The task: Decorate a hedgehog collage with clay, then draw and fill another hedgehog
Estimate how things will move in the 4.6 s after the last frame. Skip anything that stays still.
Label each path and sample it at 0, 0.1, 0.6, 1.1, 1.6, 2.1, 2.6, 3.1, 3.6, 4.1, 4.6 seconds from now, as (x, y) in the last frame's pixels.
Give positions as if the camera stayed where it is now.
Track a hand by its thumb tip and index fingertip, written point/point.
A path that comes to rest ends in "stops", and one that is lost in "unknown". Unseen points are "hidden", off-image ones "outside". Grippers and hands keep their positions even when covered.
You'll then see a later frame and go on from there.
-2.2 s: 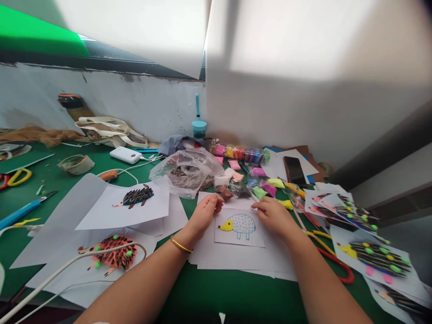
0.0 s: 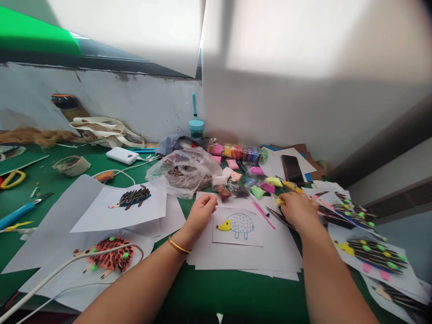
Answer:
yellow clay packet: (280, 201) (280, 199) (256, 200) (249, 203) (251, 202) stops
magenta clay packet: (267, 187) (267, 187) (267, 187) (267, 187) (267, 187) (267, 187) (267, 188) (253, 198) (235, 204) (235, 210) (234, 211)
left hand: (217, 197)/(216, 205) (217, 196)/(216, 205) (218, 198)/(217, 206) (220, 198)/(218, 206) (220, 198)/(218, 206) (219, 198)/(217, 203) (220, 199)/(219, 204) (221, 201)/(220, 206) (227, 205)/(226, 201) (228, 206)/(227, 207) (227, 207)/(230, 205)
right hand: (286, 203)/(279, 200) (286, 202)/(280, 199) (258, 203)/(254, 196) (249, 204)/(245, 198) (252, 203)/(248, 198) (251, 205)/(248, 198) (269, 192)/(271, 185) (257, 198)/(252, 189) (242, 209)/(235, 198) (233, 212)/(229, 206) (231, 213)/(228, 211)

